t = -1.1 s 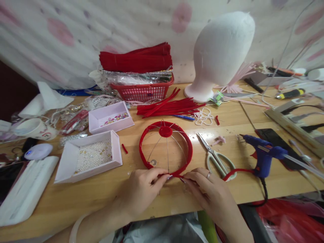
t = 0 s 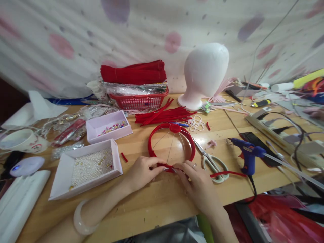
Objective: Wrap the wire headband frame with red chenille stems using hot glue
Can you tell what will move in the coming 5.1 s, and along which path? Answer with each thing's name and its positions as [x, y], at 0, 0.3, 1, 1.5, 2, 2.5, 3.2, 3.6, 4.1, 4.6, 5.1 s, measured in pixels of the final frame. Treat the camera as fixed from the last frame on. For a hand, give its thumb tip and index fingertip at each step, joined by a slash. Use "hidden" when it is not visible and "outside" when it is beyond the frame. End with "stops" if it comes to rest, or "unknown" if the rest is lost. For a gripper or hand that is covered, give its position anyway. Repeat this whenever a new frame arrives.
long red chenille stem: [211, 175] [208, 175] [197, 200] [183, 213] [181, 209] [181, 205] [179, 202] [180, 203] [180, 205] stops
blue hot glue gun: [248, 151] [248, 151] [248, 151] [248, 151] [221, 183] [190, 182] [190, 180] [190, 180] [189, 179] [188, 179] [185, 179]
left hand: [165, 167]/[168, 167] [164, 168]/[166, 165] [164, 180]/[161, 183] [165, 185]/[159, 186] [164, 181]/[158, 183] [164, 178]/[158, 180] [164, 177]/[158, 180] [164, 177]/[157, 180] [163, 178]/[157, 180] stops
right hand: [178, 168]/[173, 171] [177, 170]/[171, 171] [202, 181]/[200, 190] [241, 151]/[247, 157] [207, 180]/[208, 179] [183, 181]/[189, 187] [184, 180]/[189, 185] [184, 181]/[190, 186] [183, 181]/[186, 183] [183, 180]/[185, 182] [179, 179]/[181, 179]

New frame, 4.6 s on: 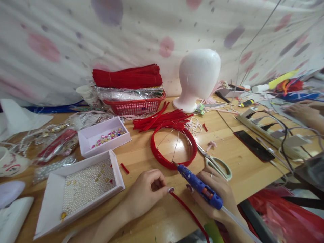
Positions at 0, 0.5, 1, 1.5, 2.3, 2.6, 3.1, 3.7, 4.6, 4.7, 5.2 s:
long red chenille stem: [193, 215] [194, 216] [196, 224] [196, 220] [228, 208] [222, 200] [222, 199] [208, 186] [214, 181] stops
blue hot glue gun: [200, 187] [197, 187] [220, 181] [234, 166] [249, 151] stops
left hand: [171, 187]/[165, 191] [171, 189]/[166, 192] [171, 192]/[167, 192] [169, 192]/[165, 191] [176, 192]/[167, 191] [177, 198]/[178, 197] [183, 209]/[175, 211] [171, 187]/[169, 185] [158, 175]/[163, 161] [158, 175]/[163, 163] [161, 168]/[163, 168]
right hand: [191, 187]/[195, 189] [188, 186]/[190, 186] [208, 182]/[208, 182] unknown

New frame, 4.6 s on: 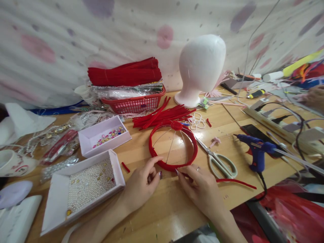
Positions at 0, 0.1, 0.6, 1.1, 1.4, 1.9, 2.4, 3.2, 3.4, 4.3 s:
left hand: [158, 174]/[163, 160] [158, 174]/[164, 161] [161, 167]/[163, 166] [162, 170]/[163, 165] [163, 170]/[164, 166] [162, 170]/[164, 167] [162, 172]/[164, 169] [165, 169]/[167, 168] stops

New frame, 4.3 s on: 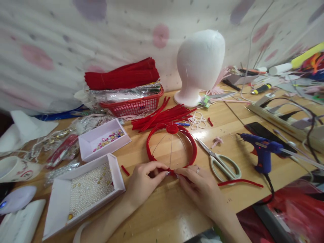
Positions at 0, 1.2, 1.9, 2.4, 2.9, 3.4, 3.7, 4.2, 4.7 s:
long red chenille stem: [218, 184] [219, 181] [218, 180] [218, 179] [217, 180] [220, 183] [224, 183] [224, 170] [227, 170]
left hand: [165, 172]/[167, 170] [165, 171]/[170, 170] [166, 172]/[169, 170] [167, 170]/[170, 170] [166, 170]/[168, 167] [165, 172]/[165, 164] [160, 172]/[160, 175] [149, 170]/[148, 188] [171, 192]/[173, 199]
right hand: [180, 174]/[174, 174] [180, 172]/[175, 173] [180, 173]/[174, 174] [180, 171]/[174, 172] [179, 171]/[174, 171] [180, 172]/[176, 171] [184, 173]/[180, 168] [197, 170]/[192, 167] [195, 171]/[187, 165]

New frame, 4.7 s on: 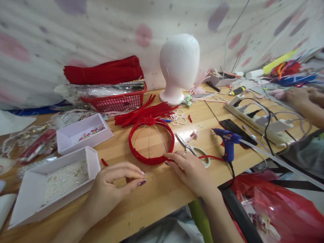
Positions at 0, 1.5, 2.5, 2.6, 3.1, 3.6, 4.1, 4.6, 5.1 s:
red round wire headband frame: [151, 140] [145, 143] [148, 139] [149, 139] [150, 139] [145, 138] stops
long red chenille stem: [195, 157] [186, 153] [190, 152] [190, 152] [189, 151] [182, 163] [176, 180] stops
blue hot glue gun: [227, 140] [227, 140] [227, 140] [227, 140] [227, 140] [227, 140] [227, 140] [226, 137] [211, 161]
left hand: [142, 177]/[143, 182] [130, 167]/[134, 163] [127, 159]/[132, 145] [134, 162]/[139, 148] [145, 161]/[145, 161] [132, 158]/[134, 149] [143, 171]/[145, 171] [141, 173]/[147, 166] [138, 175]/[148, 163]
right hand: [169, 160]/[164, 155] [167, 161]/[157, 165] [165, 158]/[154, 159] [165, 158]/[153, 158] [163, 159]/[155, 160] [162, 164]/[152, 166] [192, 164]/[193, 169] [218, 139]/[224, 147] [194, 158]/[193, 160]

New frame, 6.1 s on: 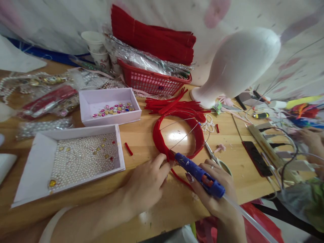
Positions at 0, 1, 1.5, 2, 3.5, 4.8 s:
long red chenille stem: [187, 185] [187, 185] [187, 185] [187, 185] [201, 152] [195, 153]
blue hot glue gun: [199, 175] [203, 178] [274, 164] [256, 163] stops
left hand: [162, 174]/[173, 167] [161, 175]/[172, 169] [163, 173]/[172, 166] [164, 172]/[172, 165] [188, 131]/[191, 139] [164, 154]/[164, 149]
right hand: [189, 175]/[200, 185] [192, 177]/[196, 179] [256, 160]/[249, 163] [249, 179]/[264, 194] [197, 157]/[193, 154] [196, 157]/[193, 158]

